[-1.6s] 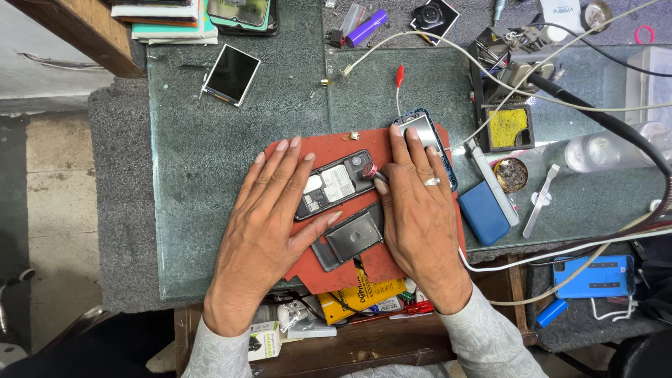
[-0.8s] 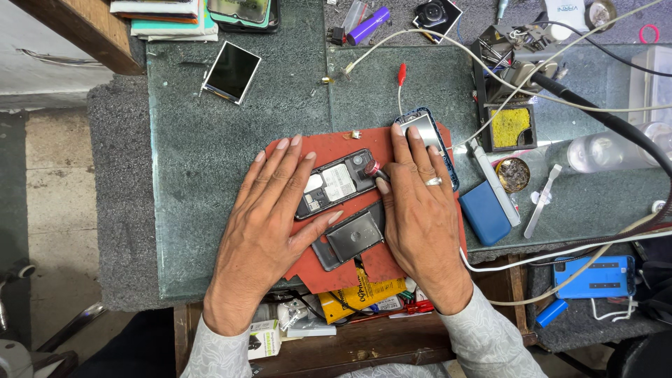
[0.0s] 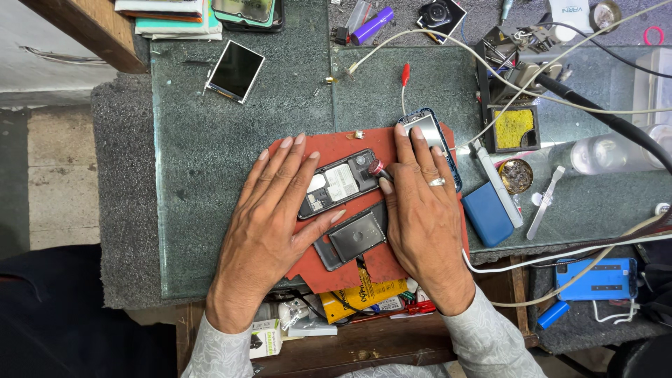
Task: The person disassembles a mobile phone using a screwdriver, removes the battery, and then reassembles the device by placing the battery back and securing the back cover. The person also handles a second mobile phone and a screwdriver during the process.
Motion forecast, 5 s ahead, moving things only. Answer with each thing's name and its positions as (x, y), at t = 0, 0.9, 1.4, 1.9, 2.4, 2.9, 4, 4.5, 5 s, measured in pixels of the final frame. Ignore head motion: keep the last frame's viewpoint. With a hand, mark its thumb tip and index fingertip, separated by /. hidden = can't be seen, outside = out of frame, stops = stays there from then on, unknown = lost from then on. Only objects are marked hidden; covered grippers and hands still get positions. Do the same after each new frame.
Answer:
precision screwdriver with red cap: (383, 173) (383, 172) (385, 174) (433, 176) (414, 178) (406, 180) stops
right hand: (385, 178)/(389, 172) (384, 179)/(390, 173) (386, 180)/(389, 168) (418, 177)/(439, 163) (410, 177)/(432, 145) (385, 184)/(415, 153) (402, 184)/(400, 160) (398, 182)/(413, 164) (388, 188)/(410, 158)

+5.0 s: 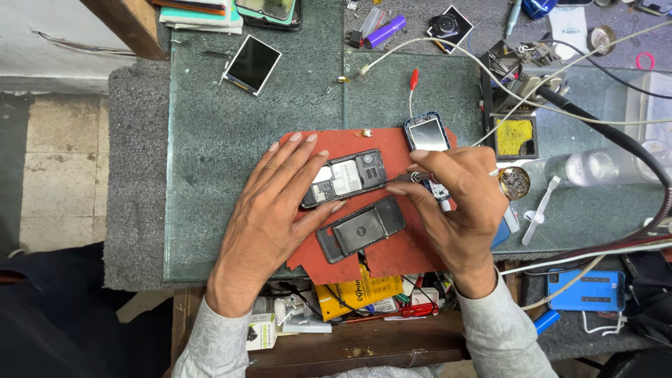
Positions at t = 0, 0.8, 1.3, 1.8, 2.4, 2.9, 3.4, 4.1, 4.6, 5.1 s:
precision screwdriver with red cap: (419, 177) (418, 180) (423, 178) (423, 180) (419, 181) (422, 175) (422, 177) (422, 178) (428, 169) (465, 181)
black phone with open back: (343, 177) (343, 177) (345, 177) (346, 176) (344, 177) (346, 175) (346, 176) (351, 176) (354, 175) (364, 167)
left hand: (337, 206)/(323, 153) (337, 207)/(323, 152) (337, 206)/(323, 154) (338, 206)/(324, 154) (337, 206)/(323, 154) (338, 205)/(323, 153) (339, 206)/(325, 153) (341, 206)/(328, 152) (354, 213)/(339, 152) (402, 199)/(401, 176)
right hand: (396, 184)/(421, 154) (422, 184)/(417, 156) (404, 178)/(426, 156) (423, 173)/(420, 141) (418, 186)/(410, 153) (425, 174)/(424, 144) (435, 177)/(424, 147) (412, 187)/(416, 150) (416, 176)/(438, 131) (440, 185)/(499, 153)

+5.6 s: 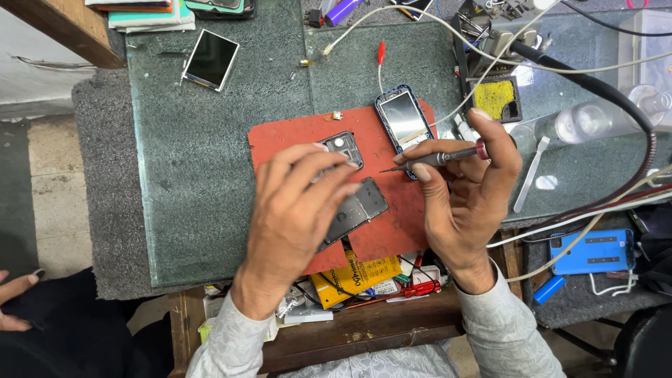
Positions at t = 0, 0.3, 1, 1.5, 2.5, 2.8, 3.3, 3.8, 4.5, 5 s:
precision screwdriver with red cap: (439, 159) (418, 143) (371, 112) (372, 117) (306, 181) (307, 183) (296, 190) (289, 193) (287, 192) (298, 190)
black phone with open back: (328, 158) (319, 167) (312, 164) (314, 167) (304, 168) stops
left hand: (354, 194)/(352, 167) (331, 189)/(308, 144) (331, 191)/(310, 145) (318, 201)/(298, 149) (309, 209)/(294, 150) (308, 210)/(294, 150) (305, 205)/(295, 150) (308, 209)/(295, 153) (309, 204)/(292, 151) (311, 204)/(294, 152)
right hand: (418, 163)/(472, 125) (402, 149)/(442, 111) (359, 126)/(371, 74) (369, 129)/(376, 79) (309, 190)/(295, 156) (298, 193)/(299, 160) (329, 201)/(283, 177) (329, 208)/(283, 180) (318, 204)/(279, 179) (313, 198)/(284, 169)

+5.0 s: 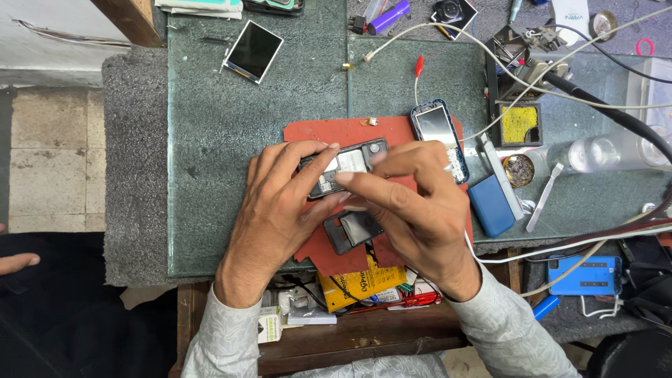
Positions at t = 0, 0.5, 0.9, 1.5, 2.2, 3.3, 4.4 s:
precision screwdriver with red cap: (350, 189) (357, 185) (358, 187) (468, 175) (436, 178) (395, 154) (358, 194)
black phone with open back: (346, 167) (350, 163) (353, 160) (362, 166) (358, 167) stops
left hand: (345, 203)/(336, 150) (348, 200)/(345, 174) (345, 195)/(344, 170) (354, 187)/(342, 183) (331, 173)/(333, 167) (343, 199)/(339, 179) (335, 197)/(334, 178)
right hand: (358, 198)/(344, 167) (379, 193)/(350, 161) (383, 197)/(350, 164) (450, 179)/(504, 152) (424, 186)/(466, 141) (386, 164)/(416, 109) (367, 199)/(349, 180)

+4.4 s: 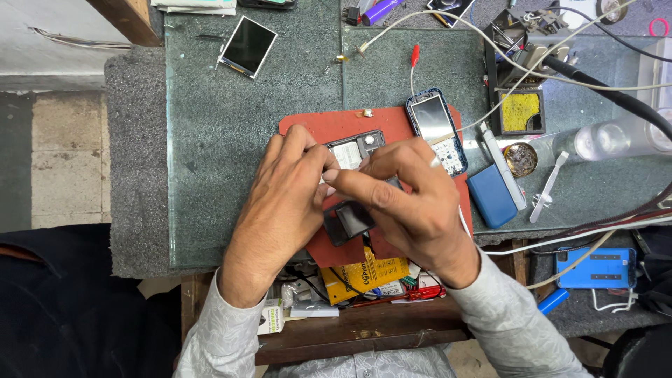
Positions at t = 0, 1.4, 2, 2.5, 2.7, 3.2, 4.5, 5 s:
precision screwdriver with red cap: (344, 184) (352, 169) (477, 165) (470, 162) (429, 148) (345, 133) (291, 183) (282, 189)
black phone with open back: (345, 156) (341, 156) (356, 155) (349, 160) (339, 164) (333, 162) (335, 152) (331, 159)
left hand: (327, 190)/(325, 170) (338, 185)/(329, 171) (381, 193)/(377, 187) (337, 172)/(334, 144) (344, 189)/(319, 139) (333, 201)/(303, 131) (313, 196)/(301, 141) (314, 195)/(299, 142)
right hand: (356, 190)/(334, 170) (371, 180)/(357, 150) (476, 162)/(526, 140) (472, 161)/(522, 130) (427, 152)/(468, 109) (346, 139)/(344, 88) (289, 194)/(280, 171) (290, 194)/(263, 167)

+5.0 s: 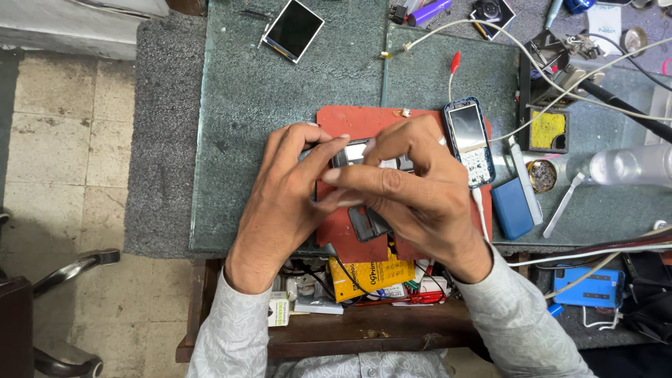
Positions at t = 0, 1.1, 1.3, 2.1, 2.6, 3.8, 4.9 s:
precision screwdriver with red cap: (338, 186) (337, 191) (345, 173) (380, 143) (359, 127) (342, 122) (348, 125)
left hand: (350, 193)/(345, 138) (352, 199)/(347, 138) (356, 195)/(349, 143) (358, 190)/(339, 124) (356, 186)/(333, 139) (355, 189)/(333, 130) (359, 188)/(335, 135)
right hand: (339, 191)/(328, 162) (350, 192)/(329, 170) (374, 187)/(346, 151) (387, 147)/(387, 105) (370, 136)/(359, 90) (354, 133)/(324, 96) (375, 148)/(345, 101)

